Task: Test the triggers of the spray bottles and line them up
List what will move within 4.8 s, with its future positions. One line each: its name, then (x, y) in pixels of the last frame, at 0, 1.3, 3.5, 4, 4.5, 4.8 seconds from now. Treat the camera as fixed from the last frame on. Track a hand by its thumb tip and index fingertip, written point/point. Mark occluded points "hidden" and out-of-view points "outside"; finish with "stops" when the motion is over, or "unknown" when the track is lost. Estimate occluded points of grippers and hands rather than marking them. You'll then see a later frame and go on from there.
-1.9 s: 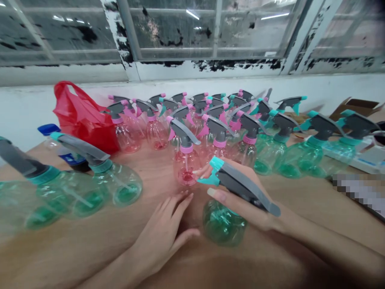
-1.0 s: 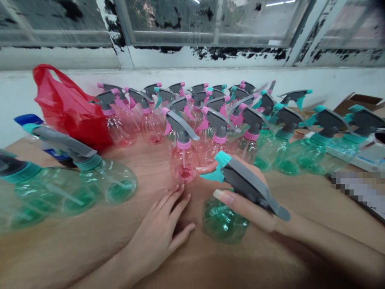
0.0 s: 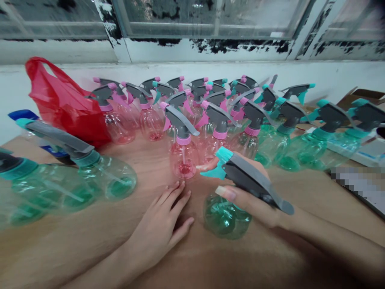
right hand: (215, 193)/(209, 177) (218, 186)/(216, 186) (218, 190)/(207, 173) (219, 185)/(212, 174) (221, 192)/(210, 171) (221, 193)/(208, 174)

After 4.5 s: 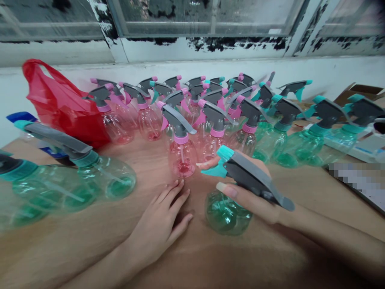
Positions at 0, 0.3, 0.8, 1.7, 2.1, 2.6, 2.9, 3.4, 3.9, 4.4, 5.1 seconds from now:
green spray bottle with teal trigger: (232, 199) (231, 200) (235, 199) (158, 173) (153, 165) (146, 162) (145, 159) stops
pink spray bottle with gray head: (182, 149) (182, 149) (182, 149) (182, 149) (182, 149) (182, 149) (182, 149) (175, 154) (182, 168) (244, 241) hidden
left hand: (190, 214)/(190, 193) (190, 214)/(190, 193) (190, 213)/(189, 193) (143, 235)/(149, 233) (144, 237)/(154, 231) (145, 235)/(155, 231) (144, 232)/(155, 222) (157, 204)/(162, 183) (162, 202)/(165, 181) (232, 247)/(222, 192) (228, 241)/(222, 189)
right hand: (217, 189)/(206, 169) (217, 190)/(205, 172) (226, 225)/(223, 166) (142, 202)/(155, 176) (135, 187)/(152, 160) (145, 189)/(148, 156) (188, 168)/(194, 154) (171, 160)/(185, 136) (175, 177)/(190, 152) (226, 250)/(228, 202) (248, 201)/(259, 191)

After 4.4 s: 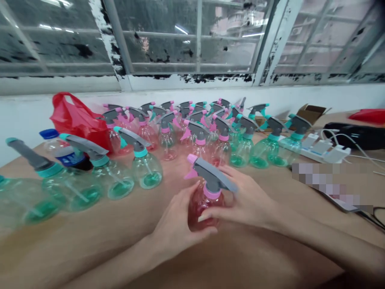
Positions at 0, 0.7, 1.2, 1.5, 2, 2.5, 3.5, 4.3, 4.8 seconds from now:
pink spray bottle with gray head: (208, 201) (224, 193) (215, 176) stops
left hand: (212, 226)/(203, 184) (210, 226)/(206, 185) (197, 218)/(197, 186) (197, 216)/(198, 186) (199, 217)/(197, 191) unknown
right hand: (200, 215)/(204, 187) (212, 179)/(219, 173) (205, 162)/(215, 165) (204, 165)/(211, 163) (204, 165)/(208, 162) (203, 165)/(213, 164) (205, 169)/(210, 164) (206, 165)/(213, 164) (206, 166)/(210, 162)

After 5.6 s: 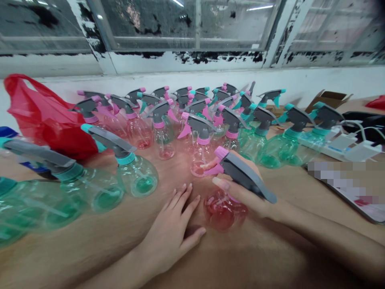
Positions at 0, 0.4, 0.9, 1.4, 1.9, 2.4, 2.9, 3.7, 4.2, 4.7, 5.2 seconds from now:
pink spray bottle with gray head: (228, 197) (229, 200) (228, 200) (229, 200) (228, 199) (229, 201) (226, 205) (179, 176) (169, 162) (169, 159) (169, 159)
left hand: (202, 229)/(200, 198) (201, 229)/(199, 199) (202, 229)/(200, 198) (202, 229)/(200, 198) (201, 229)/(199, 199) (202, 228)/(199, 199) (203, 230)/(199, 202) (171, 246)/(174, 220) (171, 246)/(174, 220) (170, 245)/(174, 219) (169, 243)/(174, 217)
right hand: (213, 183)/(221, 178) (214, 179)/(227, 184) (212, 185)/(215, 174) (213, 186)/(220, 180) (212, 181)/(230, 186) (214, 187)/(220, 181) (215, 210)/(211, 177) (167, 192)/(181, 166) (157, 175)/(177, 150) (171, 173)/(183, 157) (192, 154)/(204, 139)

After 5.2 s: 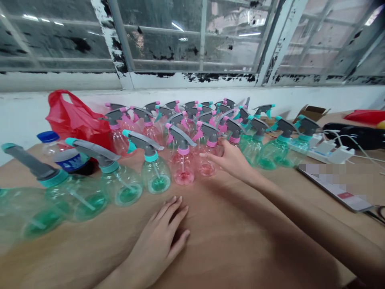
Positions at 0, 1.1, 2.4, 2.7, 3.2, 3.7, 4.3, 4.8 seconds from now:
pink spray bottle with gray head: (210, 152) (256, 208) hidden (243, 175) (243, 175) (241, 175) (244, 177) (244, 177)
left hand: (186, 230)/(189, 209) (261, 243)/(245, 193) (216, 221)/(218, 195) stops
right hand: (204, 154)/(212, 142) (255, 216)/(253, 190) unknown

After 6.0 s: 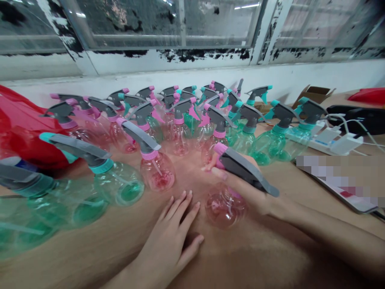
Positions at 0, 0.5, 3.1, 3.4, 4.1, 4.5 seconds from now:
right hand: (213, 174)/(225, 182) (213, 176)/(213, 175) (212, 174)/(223, 183) (213, 175)/(217, 181) (209, 188)/(205, 169) (234, 213)/(236, 185)

